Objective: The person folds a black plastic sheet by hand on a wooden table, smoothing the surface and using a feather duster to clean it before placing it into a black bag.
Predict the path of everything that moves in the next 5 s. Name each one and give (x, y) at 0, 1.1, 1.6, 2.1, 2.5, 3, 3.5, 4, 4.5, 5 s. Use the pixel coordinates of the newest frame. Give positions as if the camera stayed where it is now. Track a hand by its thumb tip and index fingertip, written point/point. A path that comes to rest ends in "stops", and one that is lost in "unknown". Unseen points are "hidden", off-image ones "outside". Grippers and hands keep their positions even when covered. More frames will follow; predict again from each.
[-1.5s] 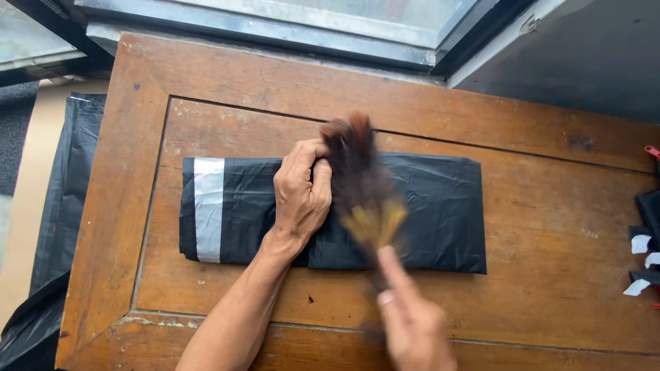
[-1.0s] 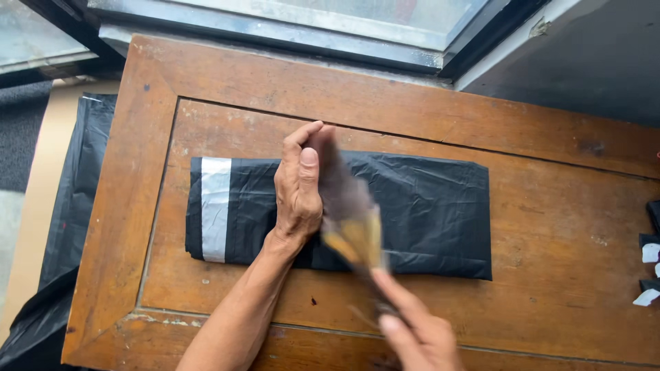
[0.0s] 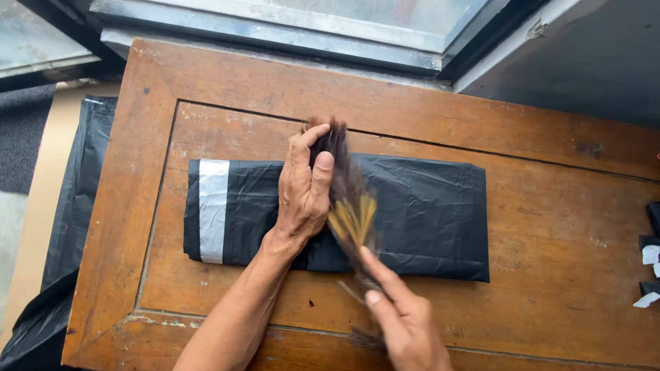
black plastic sheet with silver stripe: (336, 215) (336, 215) (336, 215) (336, 215) (336, 215) (342, 211) (390, 217) (394, 218) (402, 213) (409, 195)
feather duster: (353, 225) (455, 211) (495, 216) (539, 220) (532, 229) stops
left hand: (329, 160)/(326, 129) (360, 169)/(362, 158) (358, 169)/(357, 161) (339, 174)/(339, 161) (264, 313)/(213, 290) (279, 228)/(267, 222) (391, 281)/(396, 206) (403, 277)/(403, 203) (385, 234)/(392, 188) (385, 212)/(377, 156)
right hand: (374, 295)/(367, 250) (450, 282)/(455, 241) (490, 280)/(499, 242) (445, 239)/(469, 209) (345, 228)/(360, 185) (350, 228)/(359, 189) (376, 234)/(396, 187) (407, 211)/(416, 179) (390, 224)/(422, 198) (398, 221)/(389, 215)

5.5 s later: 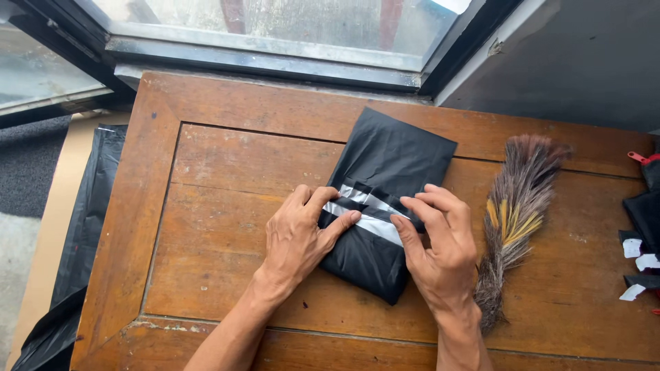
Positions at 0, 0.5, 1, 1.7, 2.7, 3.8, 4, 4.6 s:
black plastic sheet with silver stripe: (387, 201) (385, 214) (398, 227) (383, 216) stops
feather duster: (510, 227) (510, 227) (503, 234) (404, 217) (367, 229) (367, 229) (367, 229) (531, 200)
black pouch with red zipper: hidden hidden outside outside (647, 241) (512, 264) stops
left hand: (356, 213)/(336, 197) (361, 230)/(341, 227) (393, 244)/(367, 249) (488, 324)/(491, 275) (576, 323)/(582, 335) (339, 284)/(350, 248) (326, 303)/(340, 243) (332, 281)/(340, 245)
right hand: (397, 217)/(404, 202) (371, 301)/(385, 268) (494, 287)/(509, 257) (466, 301)/(457, 277) outside (398, 312)/(402, 263) (410, 329)/(392, 263) (490, 316)/(486, 277)

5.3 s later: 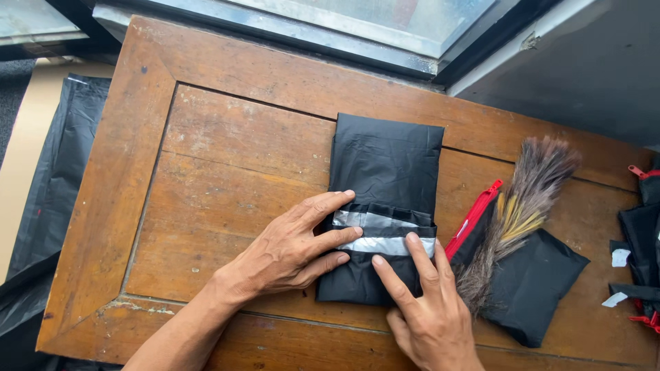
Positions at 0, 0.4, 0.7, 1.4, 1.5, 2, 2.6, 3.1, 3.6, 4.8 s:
black plastic sheet with silver stripe: (383, 209) (385, 204) (379, 212) (372, 203) (369, 205) (358, 215) (408, 226) (437, 184) (466, 170) (588, 204)
black pouch with red zipper: (516, 268) (516, 268) (516, 268) (516, 268) (516, 268) (516, 268) (516, 268) hidden hidden (522, 290)
left hand: (345, 255)/(358, 231) (318, 342)/(358, 220) (334, 260)/(352, 231) (343, 220)/(316, 205) (336, 219)/(314, 200) (326, 221)/(301, 232) (422, 302)/(372, 311) unknown
right hand: (402, 301)/(378, 262) (414, 296)/(396, 243) (412, 308)/(396, 248) (396, 231)/(409, 212) (398, 230)/(408, 202) (390, 257)/(418, 212) (417, 283)/(529, 224) (427, 222)/(473, 190) (463, 202)/(496, 172) (617, 219)/outside

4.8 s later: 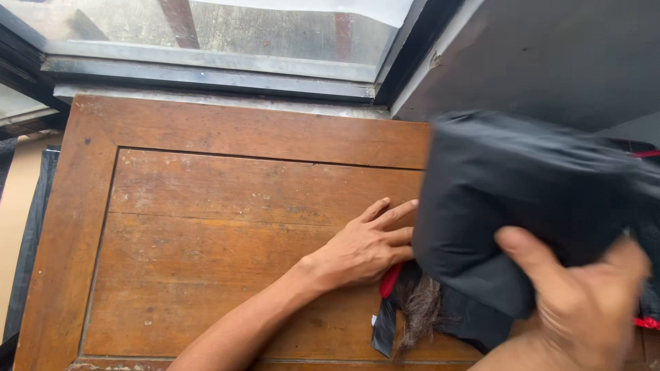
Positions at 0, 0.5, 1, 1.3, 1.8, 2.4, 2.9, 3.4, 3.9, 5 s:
black plastic sheet with silver stripe: (521, 206) (510, 215) (357, 254) (377, 231) (439, 227) (343, 219) (328, 219) (417, 210) (300, 316) (330, 282)
feather duster: (421, 289) (407, 246) (301, 232) (338, 221) (386, 223) stops
black pouch with red zipper: (459, 304) (432, 279) (374, 239) (355, 276) (342, 261) (284, 326) (284, 326) (329, 268) (203, 247) (126, 220)
left hand: (399, 251)/(425, 248) (360, 279)/(356, 287) (353, 318)/(342, 311) (328, 331)/(339, 318) (340, 323)/(339, 301) (336, 274)/(293, 220) (327, 269)/(279, 221) (330, 342)/(342, 286) (274, 227)/(280, 222) (247, 236)/(248, 226)
right hand: (504, 229)/(576, 197) (502, 217)/(525, 208) (362, 275)/(380, 238) (375, 249)/(398, 224) (439, 233)/(461, 220) (349, 231)/(361, 205) (282, 286)/(362, 201) (399, 227)/(414, 173) outside/(288, 274) (327, 284)/(331, 206)

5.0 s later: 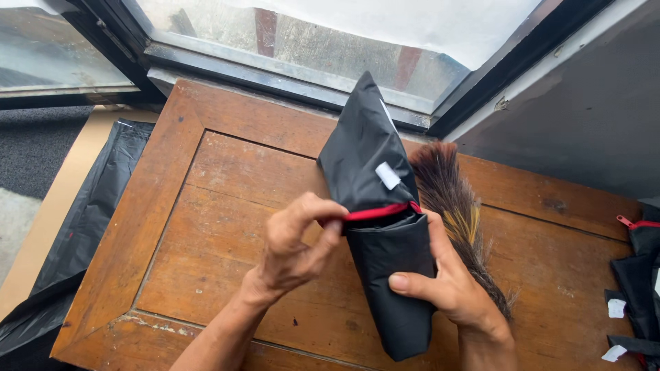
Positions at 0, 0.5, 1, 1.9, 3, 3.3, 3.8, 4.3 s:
black plastic sheet with silver stripe: (392, 278) (392, 292) (420, 312) (376, 244) (385, 256) (388, 260) (413, 259) (396, 255)
black pouch with red zipper: (368, 160) (379, 162) (383, 191) (304, 161) (364, 200) (391, 219) (449, 262) (481, 248)
left hand: (338, 218)/(342, 209) (370, 263)/(373, 256) (371, 255)/(332, 195) (330, 209)/(320, 172) (344, 272)/(397, 246) (347, 242)/(385, 265) (378, 288)/(404, 195) (394, 285)/(403, 209)
right hand: (394, 277)/(398, 211) (379, 271)/(407, 223) (416, 232)/(399, 207) (370, 257)/(381, 224) (424, 254)/(483, 227) (436, 236)/(441, 216) (469, 241)/(472, 231) (415, 273)/(418, 230)

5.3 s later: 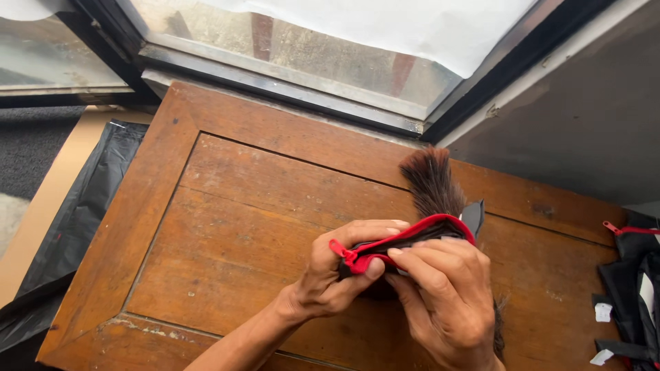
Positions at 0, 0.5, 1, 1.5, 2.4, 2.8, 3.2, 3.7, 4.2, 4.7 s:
feather duster: (443, 206) (443, 206) (443, 206) (443, 206) (443, 206) (443, 206) (443, 206) (443, 206) (430, 217) (381, 176)
black pouch with red zipper: (402, 253) (410, 260) (422, 278) (424, 277) (365, 247) (369, 248) (375, 260) (368, 261) (351, 231) (351, 227)
left hand: (382, 266)/(394, 233) (390, 282)/(399, 261) (399, 340)/(423, 298) (406, 324)/(413, 294) (326, 188)/(332, 188) (371, 231)/(338, 177) (374, 229)/(348, 176) (367, 220)/(357, 185) (331, 174)/(330, 163) (304, 148)/(332, 151)
right hand: (390, 269)/(395, 255) (392, 311)/(405, 275) (389, 336)/(388, 330) (439, 303)/(446, 313) (412, 235)/(414, 220) (398, 232)/(394, 219) (396, 231)/(403, 218) (403, 234)/(401, 232) (450, 247)/(462, 243) (434, 229)/(426, 202)

